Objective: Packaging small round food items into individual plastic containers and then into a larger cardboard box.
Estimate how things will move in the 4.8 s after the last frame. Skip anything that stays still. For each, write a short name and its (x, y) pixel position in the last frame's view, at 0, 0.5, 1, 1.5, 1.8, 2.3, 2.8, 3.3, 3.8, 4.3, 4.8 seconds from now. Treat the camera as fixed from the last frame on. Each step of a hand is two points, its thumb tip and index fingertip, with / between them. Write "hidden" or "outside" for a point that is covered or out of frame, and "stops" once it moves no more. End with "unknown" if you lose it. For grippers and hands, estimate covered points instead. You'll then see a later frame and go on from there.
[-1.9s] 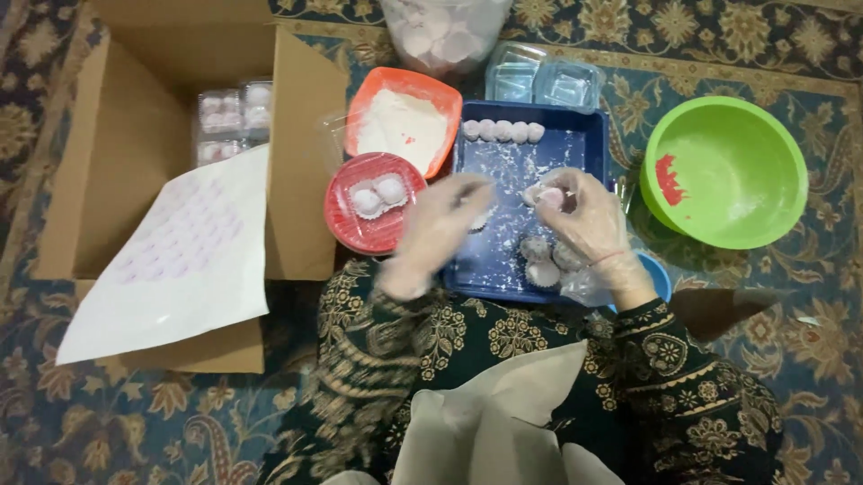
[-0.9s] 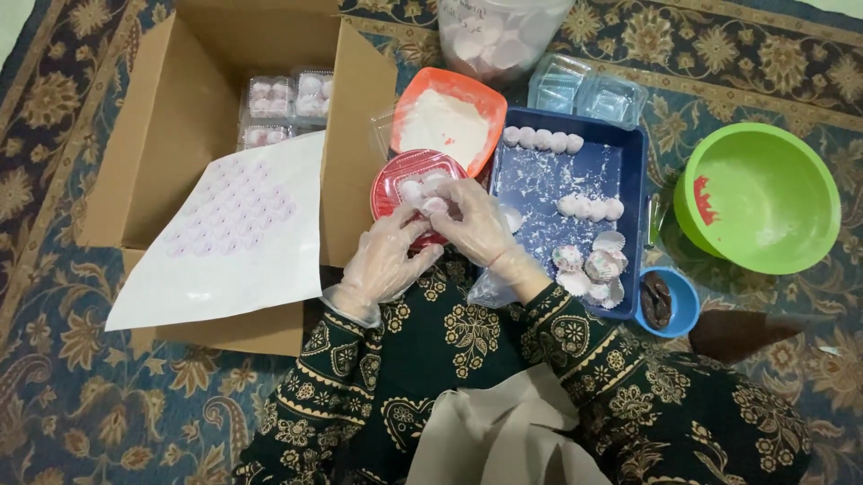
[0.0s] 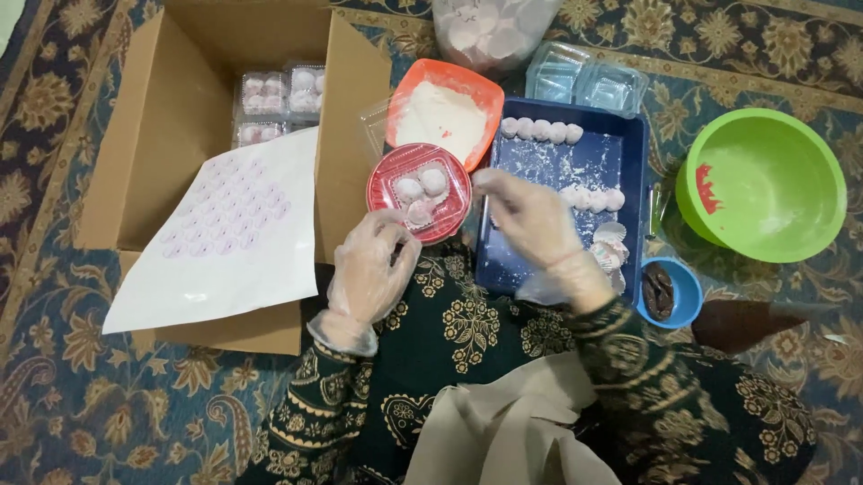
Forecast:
white fluted paper cup: hidden hidden hidden (542, 209) (549, 183) (550, 185) (603, 216) (604, 211) stops
left hand: (418, 240)/(411, 244) (546, 212)/(547, 220) (513, 193)/(511, 192) (524, 208)/(517, 215) (536, 203)/(526, 215) (544, 187)/(535, 189) (626, 218)/(621, 204) (616, 212)/(609, 199) (613, 198)/(605, 190) (608, 205)/(602, 197) (610, 223)/(607, 193)
right hand: (490, 197)/(471, 180) (597, 230)/(597, 225) (587, 228)/(582, 219) (566, 236)/(563, 229) (566, 235)/(564, 229) (570, 228)/(568, 221) (602, 211)/(604, 210) (599, 213)/(606, 210) (595, 213)/(599, 209) (584, 225)/(595, 215) (589, 218)/(598, 218)

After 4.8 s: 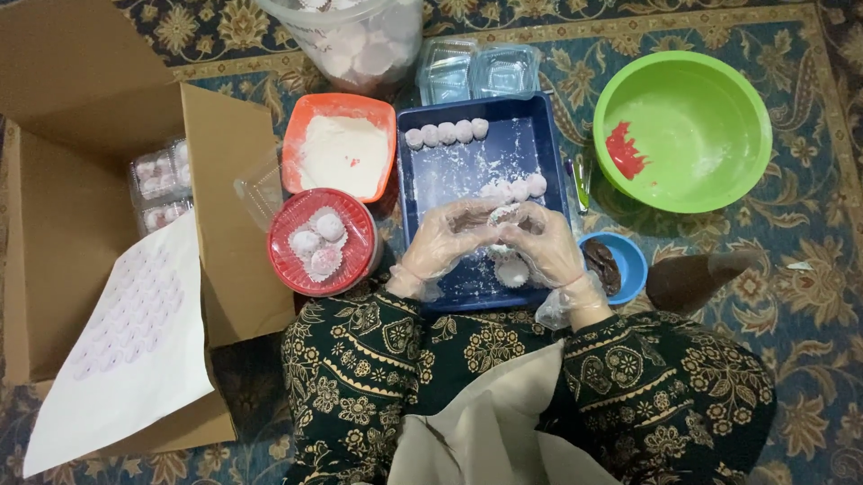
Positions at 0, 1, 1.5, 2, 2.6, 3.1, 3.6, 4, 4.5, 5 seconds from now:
left hand: (501, 236)/(498, 201) (506, 227)/(504, 206) (493, 220)/(496, 202) (497, 217)/(497, 198) (495, 206)/(496, 204) (500, 226)/(498, 202) (502, 225)/(498, 202) (500, 226)/(500, 203) (499, 219)/(502, 201) (495, 214)/(497, 199)

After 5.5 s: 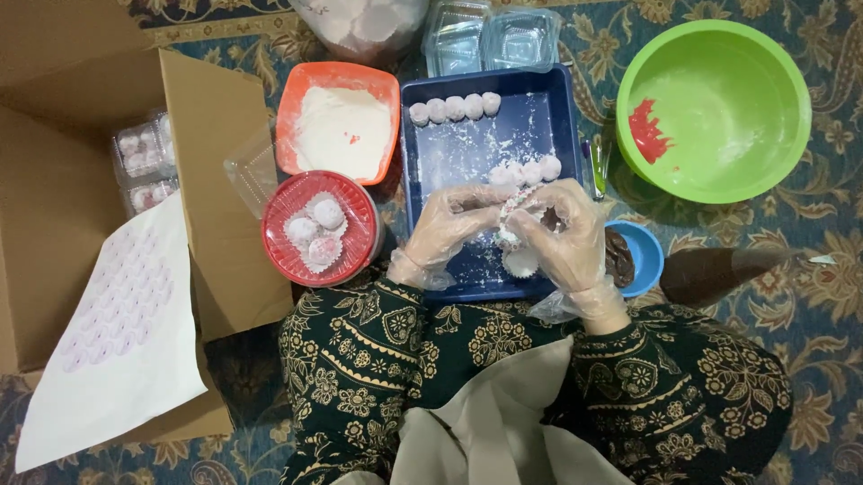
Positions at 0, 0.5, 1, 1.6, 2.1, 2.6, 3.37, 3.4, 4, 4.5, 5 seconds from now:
pale pink mochi ball: (491, 102) (491, 102) (491, 102) (491, 102) (491, 102) (491, 102) (491, 102) (491, 102) (491, 102) (491, 111) (486, 119)
white fluted paper cup: (512, 203) (511, 202) (515, 202) (513, 220) (510, 226) (492, 219) (483, 197) (483, 198) (456, 188) (442, 174) (442, 172)
left hand: (506, 210)/(510, 187) (514, 214)/(511, 187) (516, 215)/(512, 191) (519, 234)/(520, 206) (512, 240)/(519, 213) (485, 210)/(490, 205) (474, 196)/(472, 187) (477, 197)/(475, 185) (477, 193)/(463, 171) (471, 182)/(451, 159) (467, 176)/(441, 151)
right hand: (509, 211)/(525, 202) (514, 211)/(514, 208) (519, 219)/(506, 219) (508, 230)/(523, 223) (503, 234)/(524, 231) (507, 223)/(517, 220) (487, 199)/(500, 192) (488, 198)/(501, 192) (521, 123)/(521, 106) (496, 117)/(508, 112) (486, 122)/(495, 115)

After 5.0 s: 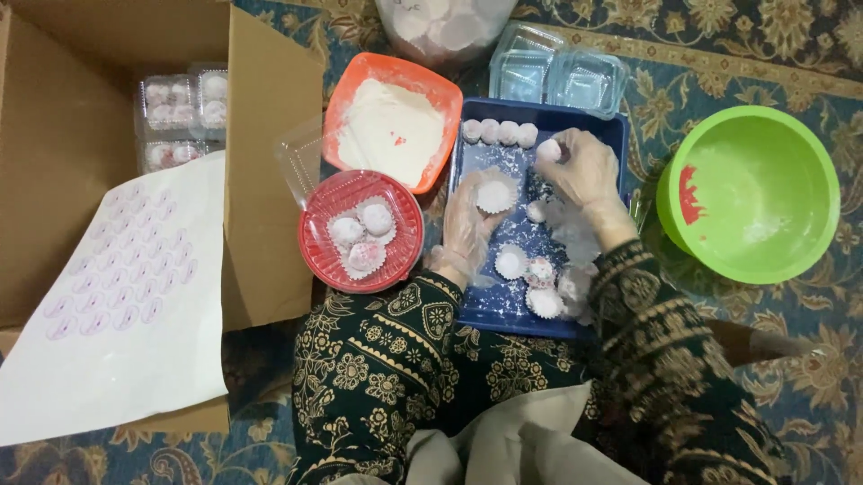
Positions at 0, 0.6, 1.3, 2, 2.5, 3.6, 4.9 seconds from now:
pale pink mochi ball: (549, 152) (507, 209) (510, 226) (528, 276) (518, 268) (386, 243) (381, 248)
white fluted paper cup: (494, 195) (505, 211) (510, 229) (524, 279) (515, 271) (386, 246) (381, 252)
left hand: (523, 206)/(494, 173) (477, 170)/(505, 186) (486, 190)/(524, 215) (505, 224)/(497, 216) (401, 259)/(404, 255) (386, 270)/(372, 257) (460, 314)/(461, 286)
right hand: (545, 154)/(552, 148) (517, 206)/(536, 199) (559, 234)/(556, 234) (503, 280)/(516, 247) (509, 281)/(513, 250) (385, 252)/(384, 234) (458, 231)/(456, 218)

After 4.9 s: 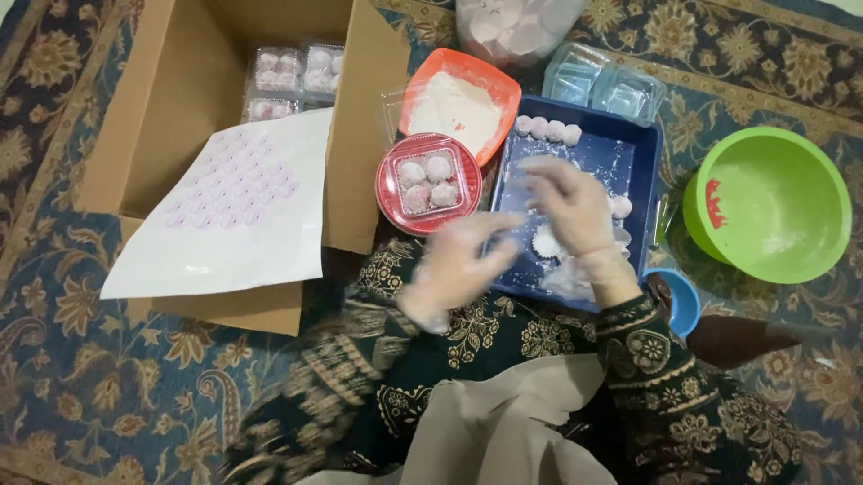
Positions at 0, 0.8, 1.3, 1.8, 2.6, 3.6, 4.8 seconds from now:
pink mochi ball in paper cup: (415, 198) (415, 198) (415, 198) (415, 198) (419, 198) (433, 197) (436, 195)
pale pink mochi ball: (444, 195) (444, 195) (444, 195) (444, 195) (448, 196) (458, 191) (462, 188)
white fluted paper cup: (444, 198) (444, 198) (444, 198) (444, 198) (448, 199) (458, 194) (462, 191)
left hand: (516, 243)/(518, 224) (610, 204)/(621, 168) (593, 130)/(588, 129) (378, 112)/(364, 108) (411, 203)/(407, 192) (459, 204)/(458, 209) (466, 202)/(468, 217)
right hand: (521, 176)/(519, 170) (627, 168)/(603, 233) (590, 192)/(588, 187) (454, 114)/(457, 110) (460, 189)/(467, 165) (482, 193)/(474, 172) (668, 232)/(679, 220)

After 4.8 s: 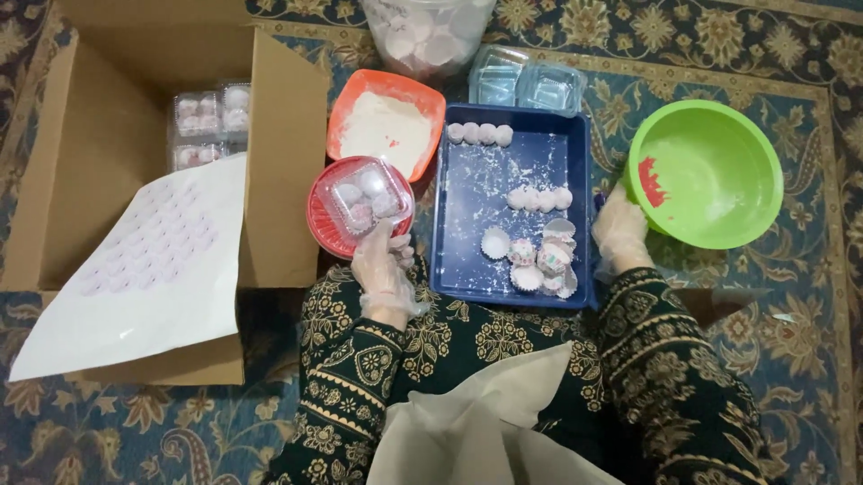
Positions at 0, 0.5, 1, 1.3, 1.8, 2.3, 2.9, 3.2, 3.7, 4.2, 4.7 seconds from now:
small purple and metal stapler: (601, 202) (558, 205) (436, 220) (425, 217) (427, 217) (428, 216) (426, 218) (422, 218) (421, 216) (435, 190) (416, 155)
left hand: (389, 219)/(395, 232) (385, 224)/(394, 233) (392, 227)/(402, 235) (392, 226)/(406, 239) (395, 227)/(407, 238) (400, 228)/(414, 243) (404, 231)/(408, 233) (406, 231)/(406, 231) (407, 229)/(409, 232) (404, 226)/(410, 233) (382, 232)/(390, 242)
right hand: (606, 213)/(614, 199) (556, 215)/(555, 184) (427, 208)/(435, 233) (411, 209)/(425, 232) (415, 208)/(428, 230) (418, 208)/(429, 229) (418, 207)/(423, 224) (411, 209)/(419, 224) (410, 211)/(417, 224) (406, 210)/(422, 213) (415, 185)/(416, 177)

